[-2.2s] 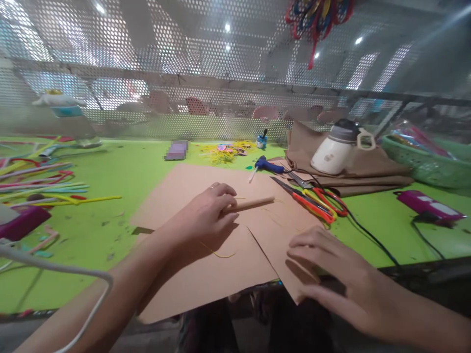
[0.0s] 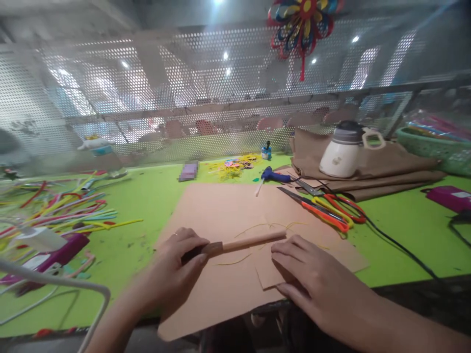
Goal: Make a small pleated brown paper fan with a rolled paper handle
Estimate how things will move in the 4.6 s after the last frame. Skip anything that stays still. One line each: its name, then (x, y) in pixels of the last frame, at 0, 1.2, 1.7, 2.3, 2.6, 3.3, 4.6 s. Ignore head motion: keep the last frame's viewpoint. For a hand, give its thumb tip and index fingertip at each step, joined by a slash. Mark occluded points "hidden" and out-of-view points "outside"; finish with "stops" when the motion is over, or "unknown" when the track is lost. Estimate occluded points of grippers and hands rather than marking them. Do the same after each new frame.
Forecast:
thin yellow string: (239, 259) (292, 237) (292, 225) (285, 231) (265, 233) (269, 242) (276, 231)
right hand: (284, 281)/(270, 267) (320, 235)/(328, 236) (338, 207)/(341, 213) (261, 253)/(257, 256) (283, 244)/(277, 246) (299, 225)/(287, 223) (309, 220)/(316, 224)

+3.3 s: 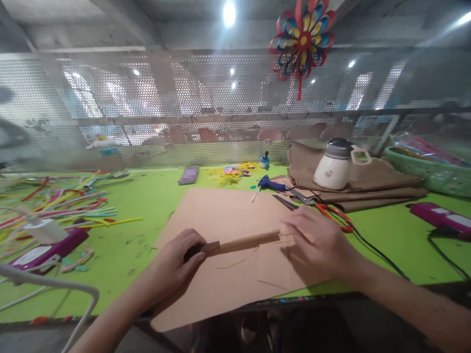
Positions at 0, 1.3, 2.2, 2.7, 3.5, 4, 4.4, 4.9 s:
pleated brown paper bundle: (234, 244) (233, 243) (236, 237) (239, 239) (235, 229) (236, 241) stops
thin yellow string: (261, 244) (269, 235) (264, 247) (260, 256) (257, 232) (265, 239) (261, 243) (267, 248)
left hand: (204, 251)/(204, 253) (205, 251)/(205, 251) (209, 248)/(206, 250) (203, 248)/(209, 245) (203, 243)/(205, 243) (208, 250)/(207, 248) (210, 249)/(209, 247) (209, 251)/(215, 242)
right hand: (289, 228)/(279, 227) (299, 225)/(306, 229) (287, 218)/(288, 226) (227, 241)/(214, 243) (279, 219)/(289, 221) (295, 224)/(308, 229) (286, 239)/(292, 244) (299, 233)/(305, 242)

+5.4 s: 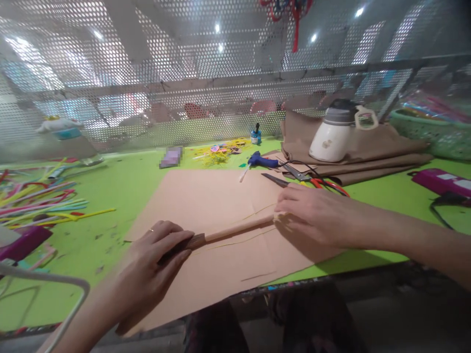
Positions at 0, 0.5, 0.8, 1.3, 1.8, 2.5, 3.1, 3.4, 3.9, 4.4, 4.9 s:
pleated brown paper bundle: (222, 234) (219, 234) (221, 234) (220, 235) (215, 240) (216, 242) (217, 242) (214, 240) (207, 247) (207, 249) (207, 251)
tan paper strip: (252, 249) (252, 249) (252, 249) (252, 249) (252, 249) (252, 249) (246, 248) (246, 226) (246, 231) (245, 233) (247, 236)
thin yellow string: (254, 235) (247, 238) (245, 223) (244, 224) (251, 232) (284, 223) hidden hidden hidden hidden hidden
left hand: (187, 251)/(196, 238) (232, 243)/(230, 235) (221, 242)/(227, 234) (218, 242)/(226, 239) (237, 243)/(236, 246) (235, 236)/(241, 241) (233, 239)/(242, 246) (228, 239)/(235, 250) (237, 241)/(240, 247) (236, 239)/(241, 246) (235, 244)/(241, 250)
right hand: (285, 222)/(286, 226) (271, 228)/(275, 225) (275, 228)/(280, 228) (267, 237)/(265, 234) (262, 233)/(256, 233) (268, 275)/(264, 279) (264, 259)/(265, 272) (248, 213)/(250, 222) (243, 217)/(246, 225) (248, 219)/(251, 230) (252, 238)/(252, 244)

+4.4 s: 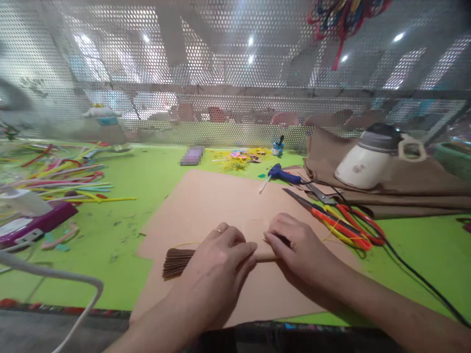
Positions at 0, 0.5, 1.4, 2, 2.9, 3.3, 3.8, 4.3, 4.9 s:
tan paper strip: (263, 249) (266, 253) (265, 257) (264, 259) (267, 259) (266, 259) (267, 260) (267, 257) (267, 253)
left hand: (255, 254)/(258, 262) (253, 259)/(257, 267) (255, 262)/(255, 268) (253, 263)/(254, 266) (259, 262)/(252, 275) (259, 260)/(258, 275) (258, 261)/(256, 269) (261, 257)/(259, 270) (255, 252)/(247, 268)
right hand: (268, 234)/(271, 248) (273, 257)/(270, 263) (273, 262)/(281, 262) (272, 262)/(277, 263) (270, 261)/(286, 262) (271, 256)/(282, 257) (272, 262)/(285, 266) (280, 262)/(283, 265) (282, 257)/(277, 254)

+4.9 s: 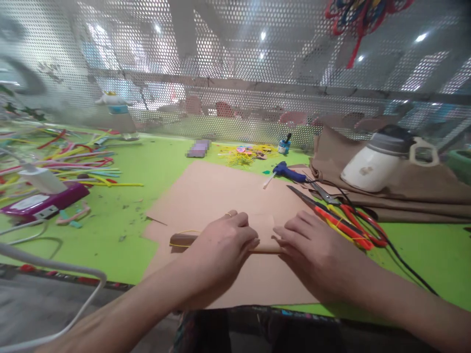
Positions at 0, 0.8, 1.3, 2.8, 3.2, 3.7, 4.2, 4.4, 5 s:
pleated brown paper bundle: (230, 244) (236, 239) (234, 237) (232, 219) (233, 217) (232, 216) (217, 197) (218, 193) (216, 190)
tan paper strip: (266, 245) (263, 242) (268, 240) (262, 220) (260, 219) (258, 217) (244, 205) (245, 204) (246, 198)
left hand: (255, 242)/(247, 256) (240, 239)/(240, 248) (253, 249)/(255, 247) (250, 222)/(246, 231) (251, 219)/(247, 226) (250, 221)/(246, 223) (229, 202)/(229, 207) (231, 195)/(235, 198) (235, 195)/(235, 204)
right hand: (282, 249)/(276, 247) (282, 245)/(277, 252) (285, 243)/(283, 252) (278, 222)/(280, 231) (271, 225)/(274, 228) (266, 223)/(270, 229) (255, 210)/(252, 211) (252, 207)/(258, 217) (253, 205)/(251, 216)

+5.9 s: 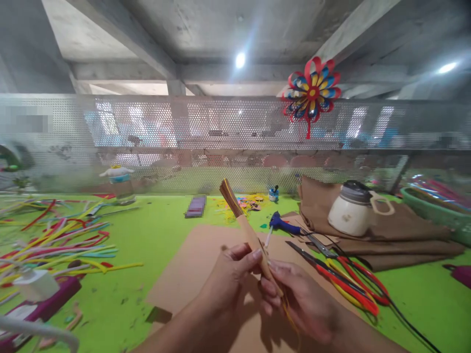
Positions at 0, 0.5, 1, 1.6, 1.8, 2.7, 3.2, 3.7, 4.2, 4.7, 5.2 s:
pleated brown paper bundle: (249, 231) (246, 237) (238, 238) (233, 235) (236, 236) (235, 241) (235, 240) (240, 236) (239, 244) (249, 247) (241, 245)
tan paper strip: (268, 272) (265, 278) (258, 272) (252, 264) (254, 267) (251, 273) (251, 273) (262, 272) (261, 275) (270, 284) (261, 280)
thin yellow string: (290, 319) (286, 324) (270, 295) (268, 287) (272, 285) hidden hidden hidden (274, 336) (294, 346) outside
left hand: (264, 253)/(267, 258) (262, 262)/(265, 257) (249, 242)/(248, 247) (244, 240)/(245, 244) (243, 240)/(246, 244) (240, 241)/(246, 242) (238, 238)/(243, 236) (253, 248)/(257, 247) (258, 256)/(254, 257) (259, 261)/(264, 254) (256, 255)/(257, 263)
right hand: (268, 262)/(260, 276) (269, 273)/(261, 290) (267, 278)/(266, 306) (276, 280)/(274, 300) (275, 276)/(272, 292) unknown

